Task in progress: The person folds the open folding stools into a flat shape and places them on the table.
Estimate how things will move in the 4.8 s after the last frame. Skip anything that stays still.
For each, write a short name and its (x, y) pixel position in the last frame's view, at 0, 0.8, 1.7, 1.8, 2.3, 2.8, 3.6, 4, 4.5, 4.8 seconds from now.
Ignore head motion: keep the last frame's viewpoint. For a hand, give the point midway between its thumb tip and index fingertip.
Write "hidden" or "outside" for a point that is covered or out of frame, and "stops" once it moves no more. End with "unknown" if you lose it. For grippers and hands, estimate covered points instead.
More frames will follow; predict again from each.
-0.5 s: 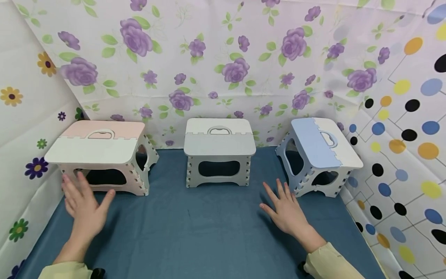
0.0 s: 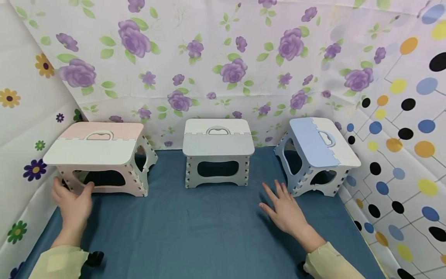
pink and white folding stool: (100, 157) (101, 156) (101, 156) (101, 156) (101, 157) (101, 165) (107, 182) (111, 187) (116, 196) (117, 200)
left hand: (72, 179) (75, 165) (77, 173) (79, 175) (81, 177) (80, 184) (87, 201) (91, 207) (96, 214) (96, 217)

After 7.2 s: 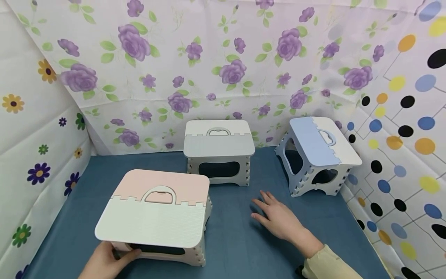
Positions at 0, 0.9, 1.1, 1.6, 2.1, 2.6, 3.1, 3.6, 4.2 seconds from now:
pink and white folding stool: (156, 217) (174, 212) (181, 211) (200, 207) (208, 205) (214, 203) stops
left hand: (138, 241) (156, 231) (162, 229) (175, 230) (182, 228) (190, 228) stops
right hand: (249, 205) (245, 209) (241, 213) (232, 227) (232, 226) (234, 221) stops

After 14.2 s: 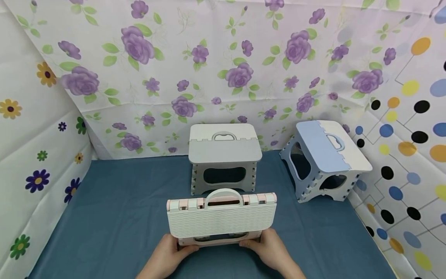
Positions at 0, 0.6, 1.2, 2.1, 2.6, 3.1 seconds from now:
pink and white folding stool: (222, 219) (220, 219) (221, 221) (219, 222) (204, 222) (180, 223)
left hand: (198, 235) (189, 228) (192, 233) (192, 235) (181, 238) (157, 249)
right hand: (238, 230) (250, 227) (246, 231) (244, 232) (235, 234) (219, 244)

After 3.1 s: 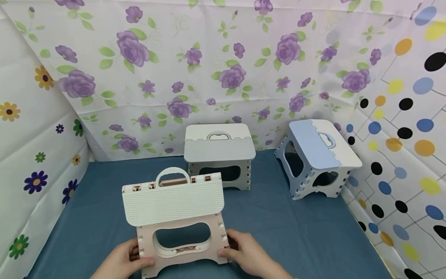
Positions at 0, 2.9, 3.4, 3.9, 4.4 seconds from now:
pink and white folding stool: (177, 221) (145, 227) (139, 221) (131, 214) (128, 202)
right hand: (214, 241) (178, 249) (174, 235) (181, 232) (185, 235)

